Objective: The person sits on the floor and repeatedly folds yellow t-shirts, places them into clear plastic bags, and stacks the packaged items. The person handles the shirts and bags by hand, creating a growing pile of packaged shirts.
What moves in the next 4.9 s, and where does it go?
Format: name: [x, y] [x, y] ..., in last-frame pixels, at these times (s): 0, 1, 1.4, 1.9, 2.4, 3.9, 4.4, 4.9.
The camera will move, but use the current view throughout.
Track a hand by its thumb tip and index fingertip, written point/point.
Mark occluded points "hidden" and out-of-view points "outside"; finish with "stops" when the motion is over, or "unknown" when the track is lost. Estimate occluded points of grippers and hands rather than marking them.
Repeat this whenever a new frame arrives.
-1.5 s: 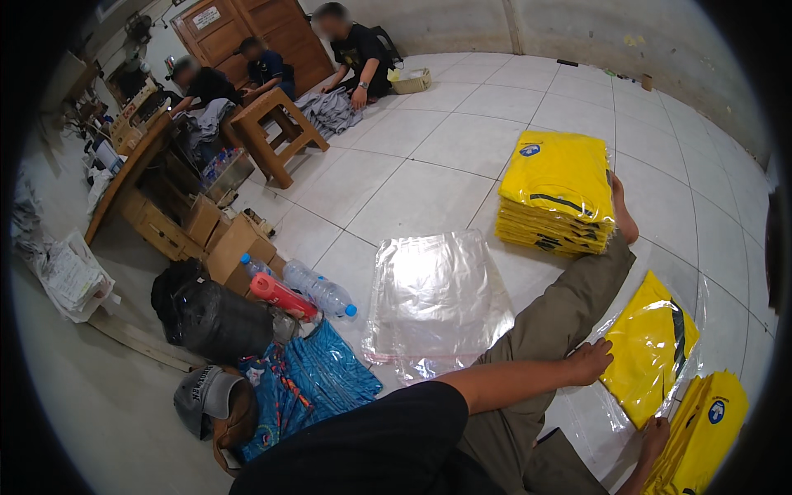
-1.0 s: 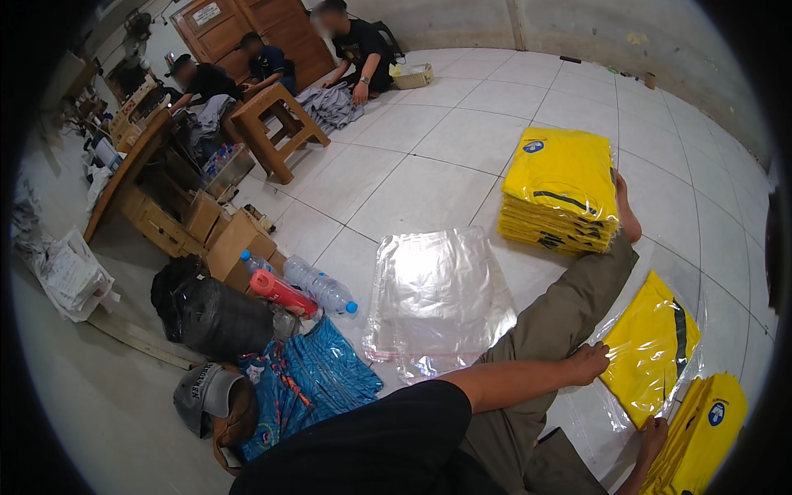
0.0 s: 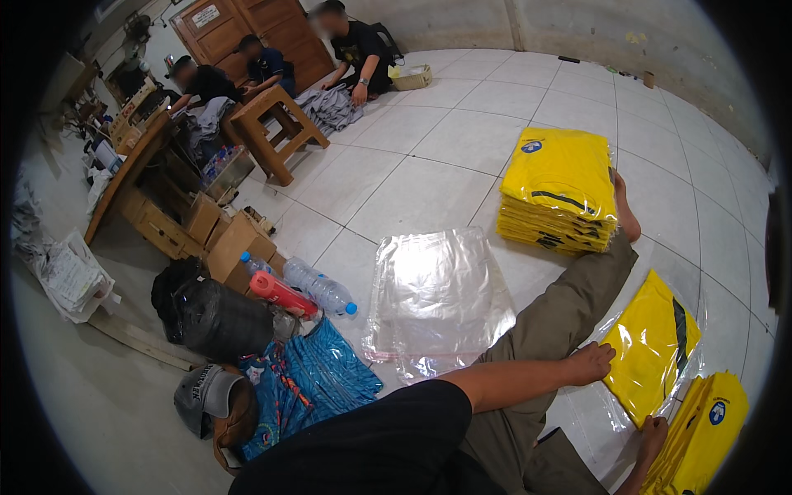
left hand: [600, 371]/[599, 368] [604, 361]/[605, 346] [594, 359]/[595, 347] [600, 358]/[602, 346] [606, 354]/[598, 356] [582, 360]/[586, 358] [588, 346]/[587, 343] [583, 349]/[579, 341]
right hand: [653, 417]/[652, 425] [653, 416]/[650, 428] [647, 413]/[650, 420] [656, 411]/[656, 418] [656, 406]/[650, 404] [636, 429]/[639, 427] [644, 421]/[643, 419] [640, 423]/[644, 431]

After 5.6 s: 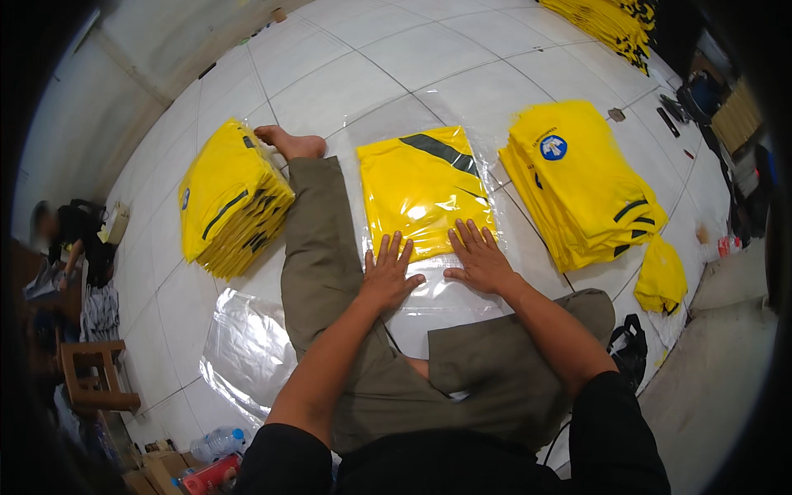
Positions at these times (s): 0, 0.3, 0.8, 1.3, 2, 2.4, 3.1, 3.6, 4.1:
yellow t-shirt in clear bag: [424, 193] [419, 195] [418, 192] [419, 189] [206, 131] [129, 211] [219, 196] [215, 201] [131, 206]
left hand: [423, 277]/[408, 241] [423, 277]/[407, 241] [473, 243]/[470, 237] [473, 235]/[468, 230] [138, 56]/[160, 40] [86, 149]/[103, 135] [209, 198]/[188, 185] [186, 265]/[195, 273] [79, 190]/[86, 187]
right hand: [448, 273]/[453, 230] [457, 260]/[473, 218] [503, 193]/[516, 172] [505, 192]/[511, 179] [470, 237]/[480, 220] [476, 241]/[482, 223] stops

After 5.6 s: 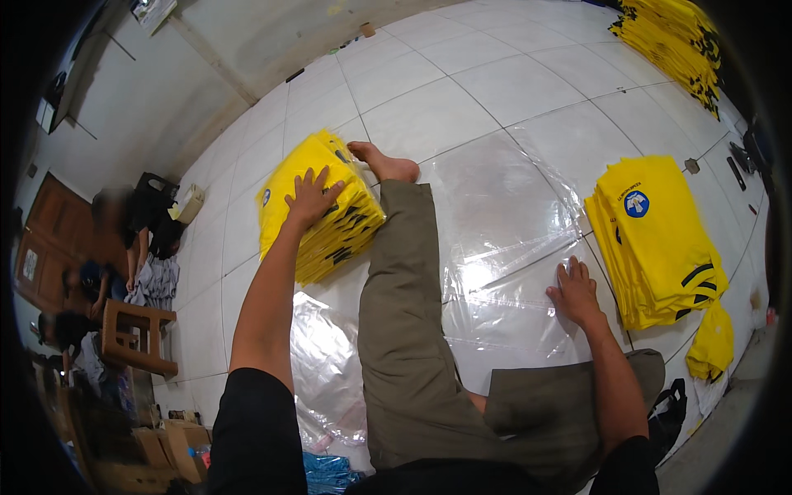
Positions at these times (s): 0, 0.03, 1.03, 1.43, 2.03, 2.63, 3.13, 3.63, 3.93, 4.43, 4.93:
yellow t-shirt in clear bag: [303, 192] [303, 191] [309, 181] [309, 177] [309, 175] [317, 179] [312, 180] [301, 187] [312, 186] [314, 183] [319, 184]
left hand: [340, 187]/[323, 169] [342, 187]/[325, 169] [346, 207]/[338, 176] [339, 185]/[335, 169] [386, 203]/[384, 180] [307, 168]/[293, 147] [276, 218]/[261, 212] [253, 221]/[255, 224] [267, 226]/[266, 229] [330, 177]/[313, 166] unknown

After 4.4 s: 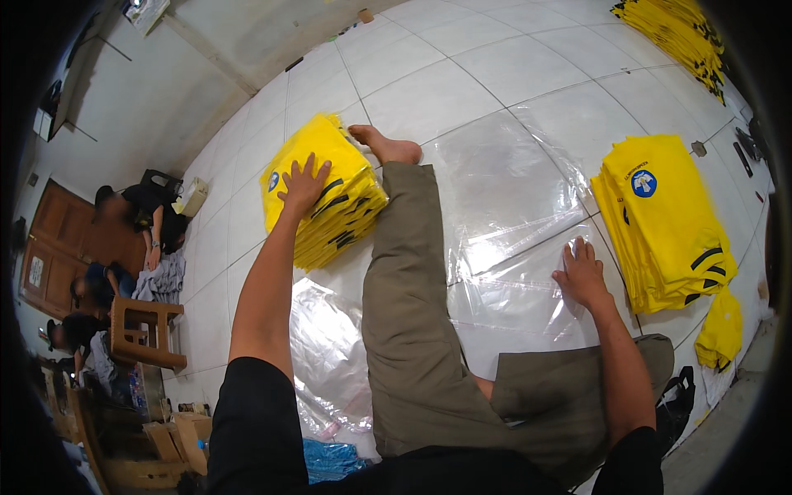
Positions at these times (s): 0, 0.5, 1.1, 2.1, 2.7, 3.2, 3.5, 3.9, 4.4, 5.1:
folded yellow t-shirt: [671, 212] [671, 212] [671, 212] [671, 212] [671, 212] [666, 201] [667, 202] [671, 188] [688, 175] [548, 248]
right hand: [557, 276]/[570, 246] [553, 276]/[567, 244] [540, 282]/[551, 245] [563, 276]/[563, 249] [735, 239]/[733, 239] [719, 245]/[714, 232] [720, 246]/[716, 232] [710, 252]/[712, 227] [739, 222]/[741, 205] [661, 185]/[669, 187]

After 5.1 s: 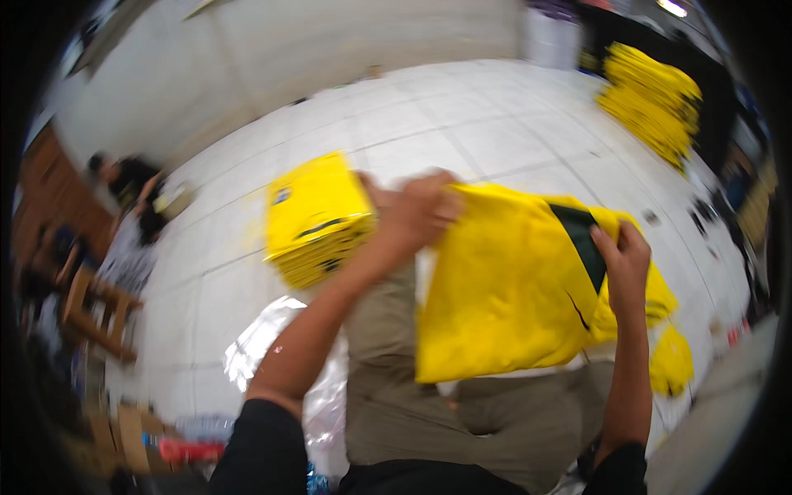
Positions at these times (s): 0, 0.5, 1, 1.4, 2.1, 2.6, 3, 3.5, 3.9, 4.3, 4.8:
folded yellow t-shirt: [514, 282] [448, 262] [502, 309] [481, 293] [491, 289] [570, 326] [572, 315] [562, 323] [545, 326] [541, 328] [506, 355]
left hand: [447, 200]/[447, 187] [490, 239]/[478, 232] [500, 284]/[496, 243] [485, 255]/[484, 233] [515, 257]/[524, 210] [502, 223]/[490, 200] [460, 300]/[453, 272] [467, 314]/[466, 305] [473, 323]/[470, 312] [472, 320]/[469, 318] [464, 282]/[461, 281]
right hand: [598, 232]/[605, 235] [484, 244]/[490, 220] [534, 244]/[519, 226] [489, 345]/[489, 301] [507, 317]/[511, 281] [581, 276]/[563, 262] [594, 283]/[579, 274] [580, 291]/[563, 285] [565, 293]/[545, 291] [559, 294]/[540, 290] [511, 322]/[504, 319]

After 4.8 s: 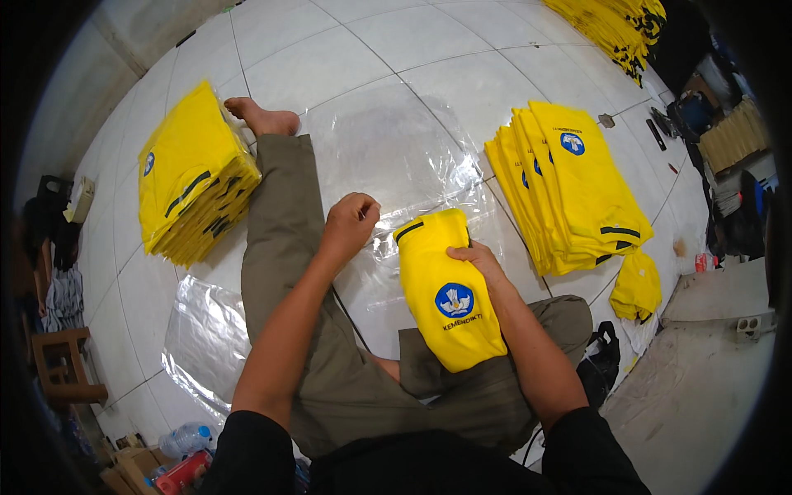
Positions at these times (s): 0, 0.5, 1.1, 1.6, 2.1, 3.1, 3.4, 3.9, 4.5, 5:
folded yellow t-shirt: [448, 288] [441, 285] [439, 272] [432, 260] [453, 243] [451, 233] [451, 234] [418, 248] [411, 245] [406, 244]
clear plastic bag: [398, 179] [408, 181] [404, 179] [401, 189] [395, 187] [395, 184] [395, 183] [390, 167] stops
left hand: [377, 208]/[373, 207] [418, 243]/[416, 239] [416, 254]/[415, 238] [378, 239]/[373, 249] [360, 230]/[358, 236] [363, 218]/[360, 217] [369, 213]/[368, 212] [393, 244]/[388, 209] [384, 232]/[379, 199] [351, 185]/[336, 172]
right hand: [447, 251]/[438, 244] [443, 247]/[432, 238] [447, 231]/[436, 221] [453, 254]/[446, 251] [476, 239]/[473, 240] [481, 254]/[478, 256] [497, 222]/[478, 218] [397, 224]/[381, 190] [351, 219]/[345, 189] [436, 249]/[441, 242]

